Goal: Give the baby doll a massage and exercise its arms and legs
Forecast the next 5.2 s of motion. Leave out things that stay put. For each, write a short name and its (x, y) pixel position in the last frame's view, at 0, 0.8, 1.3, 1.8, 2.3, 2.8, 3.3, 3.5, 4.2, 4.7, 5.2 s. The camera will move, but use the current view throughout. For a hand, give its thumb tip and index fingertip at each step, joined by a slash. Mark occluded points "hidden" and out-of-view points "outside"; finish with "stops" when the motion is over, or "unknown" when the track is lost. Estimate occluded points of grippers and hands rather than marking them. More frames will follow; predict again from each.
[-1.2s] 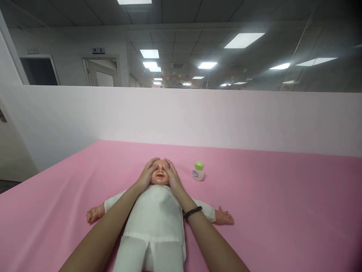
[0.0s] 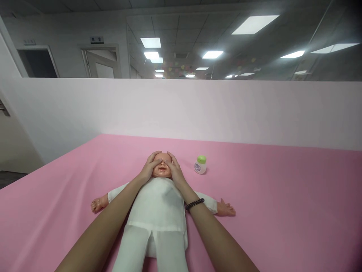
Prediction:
left hand: (161, 159)/(161, 152) (157, 157)/(161, 152) (162, 159)/(161, 153) (160, 158)/(161, 152) (160, 158)/(162, 153) (162, 159)/(162, 152) (158, 156)/(161, 153) (161, 158)/(162, 153) (162, 159)/(161, 152) (162, 179)/(159, 152) (161, 177)/(159, 151)
right hand: (166, 160)/(167, 152) (170, 158)/(167, 152) (166, 160)/(167, 151) (167, 159)/(167, 152) (167, 160)/(167, 152) (166, 160)/(167, 152) (169, 160)/(167, 152) (169, 158)/(167, 152) (165, 161)/(168, 152) (161, 175)/(170, 152) (164, 174)/(170, 153)

